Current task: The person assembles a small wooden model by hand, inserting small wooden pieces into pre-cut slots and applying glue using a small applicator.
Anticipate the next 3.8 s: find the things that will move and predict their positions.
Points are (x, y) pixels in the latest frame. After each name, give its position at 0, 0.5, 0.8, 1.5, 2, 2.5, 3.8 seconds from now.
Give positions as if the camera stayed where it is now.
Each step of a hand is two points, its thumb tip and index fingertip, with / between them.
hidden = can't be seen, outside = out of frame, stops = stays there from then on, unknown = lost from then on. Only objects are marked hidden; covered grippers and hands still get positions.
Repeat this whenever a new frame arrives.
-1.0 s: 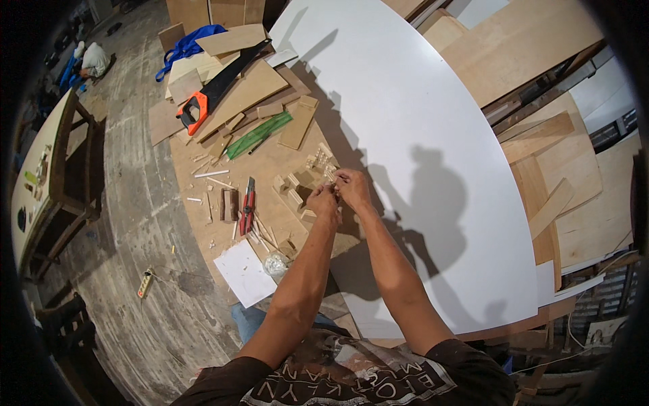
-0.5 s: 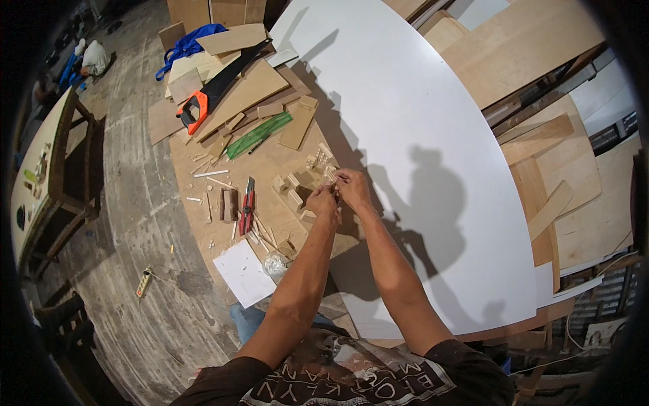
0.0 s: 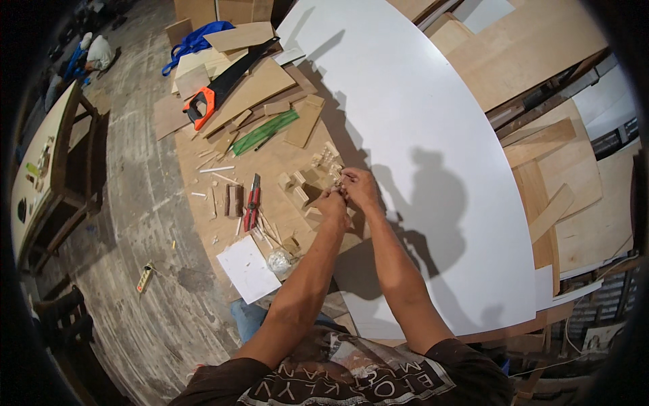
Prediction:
small glue applicator: (338, 189) (331, 228) (304, 243) (288, 243) (256, 254) (206, 243) (225, 229)
left hand: (337, 186)/(342, 185) (335, 223)/(339, 221) (309, 241)/(312, 235) (291, 241)/(294, 236) (259, 252)/(261, 246) (208, 243)/(207, 239) (229, 228)/(229, 226)
right hand: (345, 179)/(345, 174) (342, 184)/(342, 166) (338, 185)/(341, 169) (339, 182)/(341, 166) (347, 184)/(344, 171) (350, 233)/(352, 217) (300, 266)/(304, 259)

